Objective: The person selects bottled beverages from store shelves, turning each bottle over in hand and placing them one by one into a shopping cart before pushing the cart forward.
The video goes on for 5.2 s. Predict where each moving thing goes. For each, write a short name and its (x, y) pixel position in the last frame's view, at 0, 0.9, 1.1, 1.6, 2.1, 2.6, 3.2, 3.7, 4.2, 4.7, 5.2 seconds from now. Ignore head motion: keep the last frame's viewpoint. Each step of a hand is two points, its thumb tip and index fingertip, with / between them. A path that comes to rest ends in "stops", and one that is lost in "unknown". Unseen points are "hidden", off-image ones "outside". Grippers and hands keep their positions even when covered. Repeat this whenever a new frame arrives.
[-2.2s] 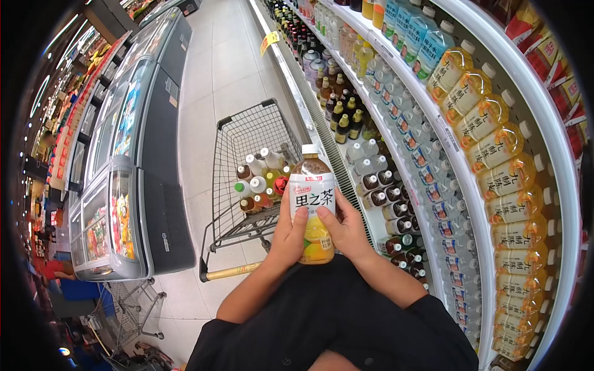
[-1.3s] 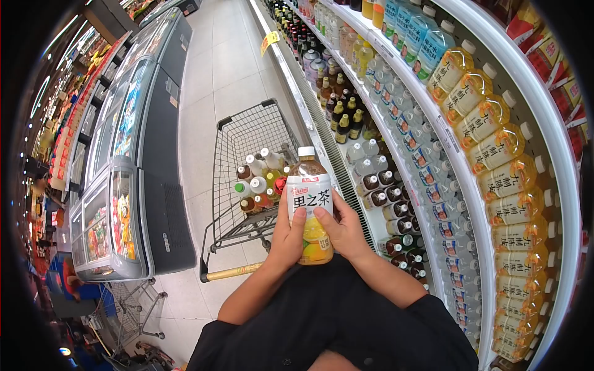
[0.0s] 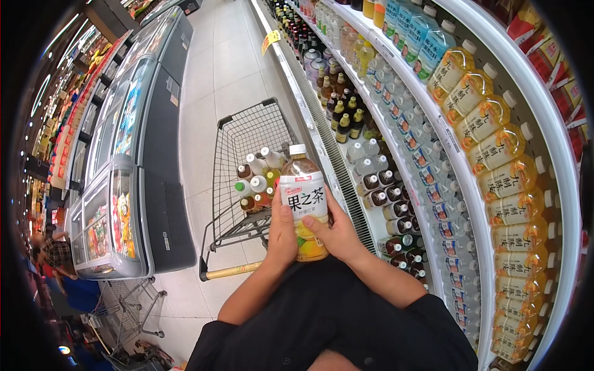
iced tea bottle with white and yellow label: (304, 204) (300, 206) (298, 205) (298, 200) (293, 199) (263, 181) (262, 127) (279, 131) (287, 142) (284, 144) (270, 121)
wire shopping cart with yellow handle: (252, 180) (252, 180) (252, 180) (252, 180) (252, 180) (252, 180) (256, 164) (260, 150) (265, 150) (264, 149) (260, 156)
left hand: (282, 204)/(292, 184) (282, 204)/(286, 182) (279, 206)/(282, 186) (276, 214)/(276, 192) (283, 213)/(266, 181) (266, 200)/(259, 188) (266, 132)/(259, 129) (282, 139)/(278, 133) (291, 151)/(287, 145) (283, 154)/(281, 146) (256, 207)/(251, 185)
right hand: (305, 220)/(317, 183) (300, 219)/(314, 183) (300, 219)/(313, 183) (293, 228)/(315, 185) (293, 230)/(312, 186) (292, 228)/(301, 188) (307, 227)/(321, 235) stops

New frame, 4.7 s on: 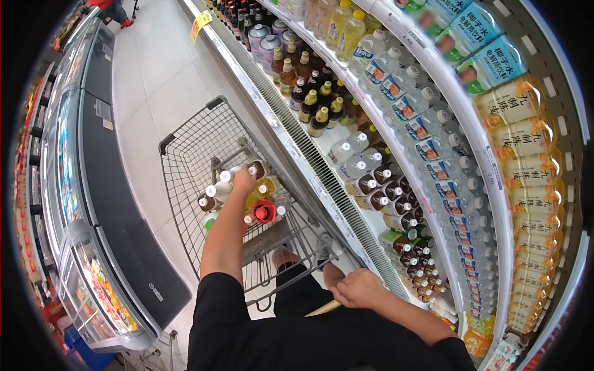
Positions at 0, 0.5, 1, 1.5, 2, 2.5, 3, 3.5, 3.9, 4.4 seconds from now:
iced tea bottle with white and yellow label: (256, 171) (212, 101) stops
wire shopping cart with yellow handle: (238, 198) (238, 217) (240, 221) (229, 206) (203, 186) (189, 168) (180, 154) (172, 145) (171, 134) (172, 121)
left hand: (254, 175)/(248, 165) (264, 291)/(245, 266) (282, 335)/(244, 302) (265, 317)/(228, 285) (241, 299)/(203, 260) (222, 280)/(187, 239) (206, 261)/(174, 220) (192, 247)/(164, 207) (187, 232)/(166, 196) (180, 214)/(164, 184)
right hand: (333, 291)/(349, 292) (334, 293)/(349, 293) (331, 292)/(345, 291) (313, 268)/(327, 268) (287, 239)/(299, 239) (267, 212)/(280, 214) (251, 182)/(265, 190) (234, 164)/(252, 176) (232, 145)/(247, 157) (223, 126)/(239, 137)

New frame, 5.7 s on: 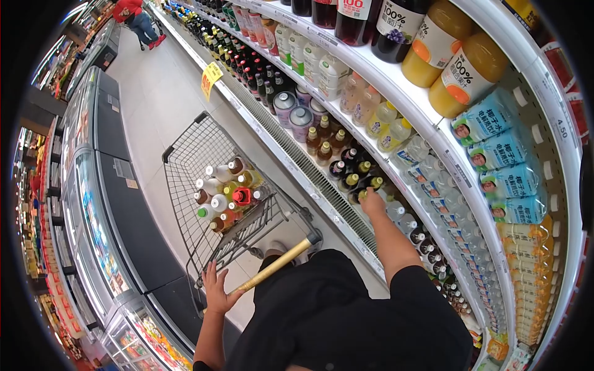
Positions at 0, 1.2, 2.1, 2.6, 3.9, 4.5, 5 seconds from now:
dark San Miguel beer bottle with gold label: (359, 196) (348, 202) (261, 202) (264, 207) (267, 212) (268, 224) (261, 213)
left hand: (246, 291)/(226, 271) (282, 247)/(265, 211) (252, 250)/(286, 218) (241, 236)/(275, 213) (248, 234)/(271, 217) (240, 256)/(294, 232) (279, 250)/(264, 220)
right hand: (359, 199)/(369, 187) (376, 206)/(383, 193) (265, 181)/(235, 177) (253, 189)/(240, 179) (245, 208)/(247, 192) (252, 231)/(240, 206) (242, 230)/(251, 176)

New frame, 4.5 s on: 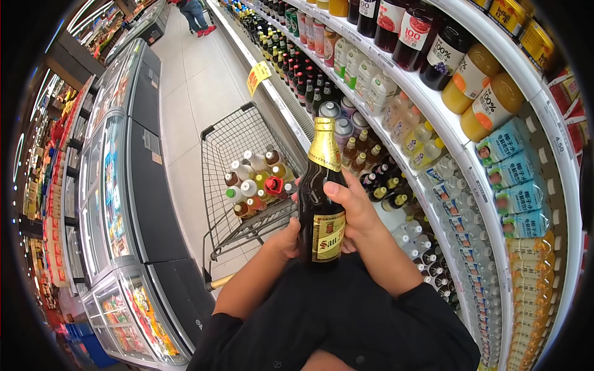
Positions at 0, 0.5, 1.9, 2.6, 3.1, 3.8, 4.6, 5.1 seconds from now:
dark San Miguel beer bottle with gold label: (322, 197) (315, 187) (327, 191) (324, 196) (324, 199) (334, 195) (319, 184) (288, 199)
left hand: (294, 218)/(340, 211) (330, 219)/(315, 196) (344, 235)/(329, 202) (336, 235)/(323, 202) (324, 236)/(326, 204) (349, 230)/(330, 203) (334, 223)/(303, 185) (288, 218)/(275, 180)
right hand: (326, 184)/(309, 170) (309, 189)/(321, 150) (314, 178)/(320, 157) (311, 187)/(318, 162) (317, 193)/(313, 165) (329, 167)/(325, 159) (304, 178)/(312, 159) (280, 212)/(280, 184)

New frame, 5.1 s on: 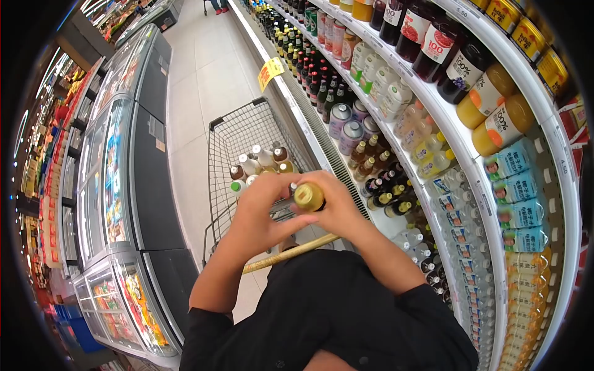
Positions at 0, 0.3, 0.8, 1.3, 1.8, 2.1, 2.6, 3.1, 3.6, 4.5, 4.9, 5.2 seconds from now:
wire shopping cart with yellow handle: (262, 178) (262, 178) (262, 178) (254, 168) (255, 165) (257, 167) (258, 167) (257, 169) (261, 172) stops
dark San Miguel beer bottle with gold label: (308, 198) (292, 217) (258, 170) (221, 132) (243, 145) (249, 148) stops
left hand: (308, 216)/(299, 177) (302, 221)/(298, 205) (237, 154)/(232, 153) (212, 120)/(209, 122) (237, 134)/(233, 134) (245, 141)/(242, 139) (249, 150)/(247, 147) (246, 146)/(244, 143) (251, 154)/(249, 144) (284, 228)/(298, 215) (279, 235)/(287, 226) (285, 232)/(291, 222)
right hand: (297, 210)/(300, 182) (288, 225)/(284, 199) (284, 216)/(299, 172) (300, 228)/(305, 219) (297, 227)/(305, 222) (295, 229)/(304, 225) (294, 226)/(302, 221) (292, 225)/(301, 221) (295, 229)/(302, 223) (382, 197)/(394, 192) (383, 198)/(389, 194) (388, 201)/(392, 198)

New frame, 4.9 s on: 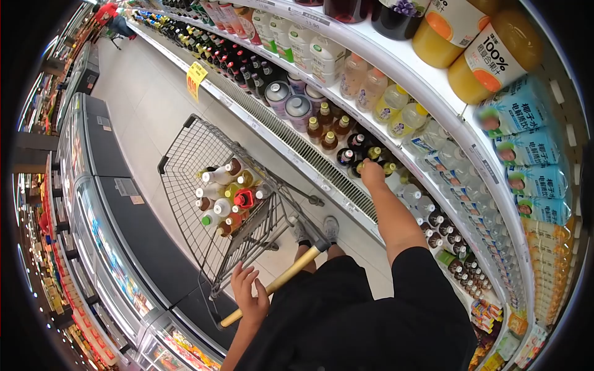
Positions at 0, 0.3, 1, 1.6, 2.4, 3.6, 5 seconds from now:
dark San Miguel beer bottle with gold label: (359, 170) (363, 176) (294, 243) (221, 232) (241, 253) (257, 269) (268, 257)
left hand: (256, 282)/(257, 273) (259, 279)/(258, 270) (294, 313)/(284, 227) (188, 261)/(215, 240) (200, 282)/(241, 256) (206, 295)/(256, 273) (222, 278)/(273, 260)
right hand: (360, 170)/(365, 162) (366, 176)/(370, 169) (268, 286)/(284, 259) (193, 266)/(194, 211) (221, 290)/(214, 245) (243, 311)/(234, 256) (249, 293)/(243, 248)

